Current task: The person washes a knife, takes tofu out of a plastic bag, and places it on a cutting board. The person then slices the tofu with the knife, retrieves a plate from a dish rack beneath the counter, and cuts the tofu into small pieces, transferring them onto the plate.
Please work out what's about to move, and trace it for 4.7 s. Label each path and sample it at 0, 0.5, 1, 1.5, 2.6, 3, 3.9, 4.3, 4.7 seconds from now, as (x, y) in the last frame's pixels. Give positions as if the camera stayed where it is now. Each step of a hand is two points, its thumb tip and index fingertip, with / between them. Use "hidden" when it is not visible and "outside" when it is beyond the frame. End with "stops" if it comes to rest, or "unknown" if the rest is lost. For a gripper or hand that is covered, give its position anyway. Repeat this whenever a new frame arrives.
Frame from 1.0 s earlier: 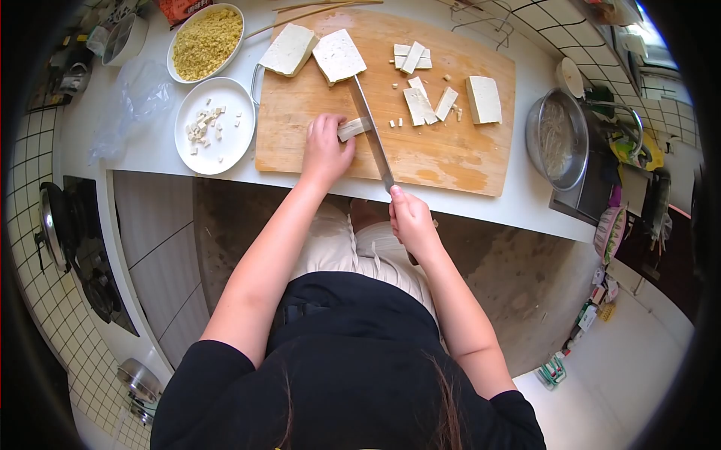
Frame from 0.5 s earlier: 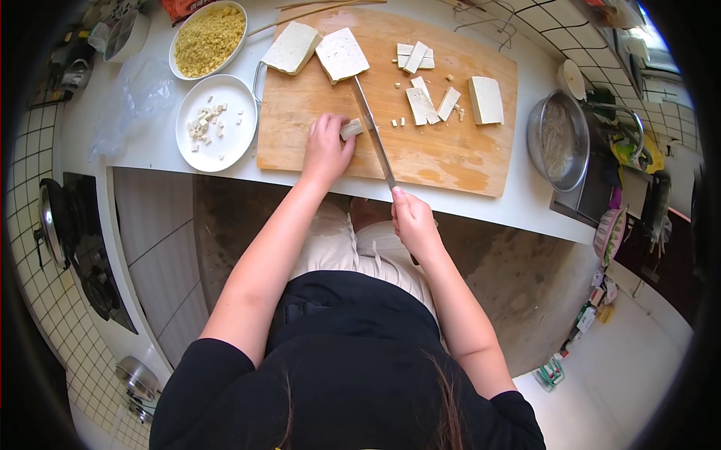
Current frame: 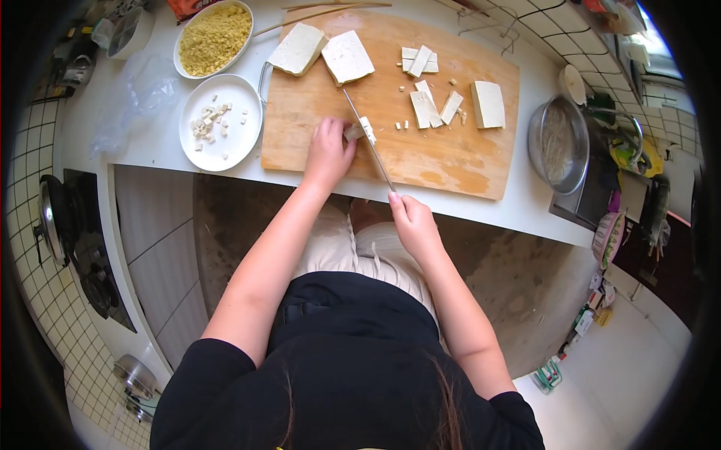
steel cleaver: (371, 144) (294, 148) (246, 144) (244, 153) (276, 153) (365, 149) stops
batch of diced tofu: (368, 130) (273, 128) (228, 117) (226, 107) (218, 121) stops
left hand: (350, 139)/(346, 125) (228, 142)/(219, 132) (211, 127)/(207, 123) (228, 120)/(225, 113) (193, 131)/(190, 128) (301, 152)/(296, 137) (347, 141)/(346, 127) stops
right hand: (390, 195)/(400, 216) (323, 199)/(351, 197) (265, 185)/(289, 177) (260, 192)/(282, 185) (301, 208)/(328, 219) (378, 199)/(371, 229) (385, 196)/(386, 224) (385, 197)/(386, 227) (390, 198)/(390, 231)

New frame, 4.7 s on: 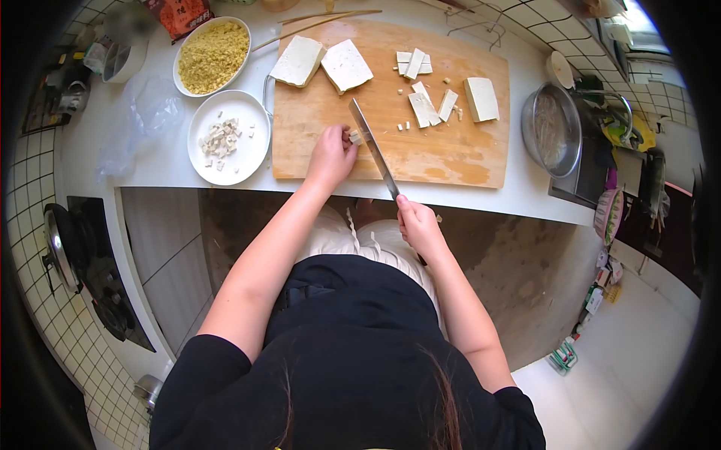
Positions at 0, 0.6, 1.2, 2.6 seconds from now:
steel cleaver: (376, 153) (376, 153) (363, 158) (250, 148)
small bunch of tofu strips: (355, 137) (354, 140) (354, 137) (209, 141)
left hand: (353, 145)/(347, 135) (350, 143)/(345, 135) (322, 137)/(318, 133) (183, 133)/(180, 132)
right hand: (400, 196)/(402, 226) (400, 197)/(400, 227) (385, 199)/(394, 220) (280, 179)/(290, 208)

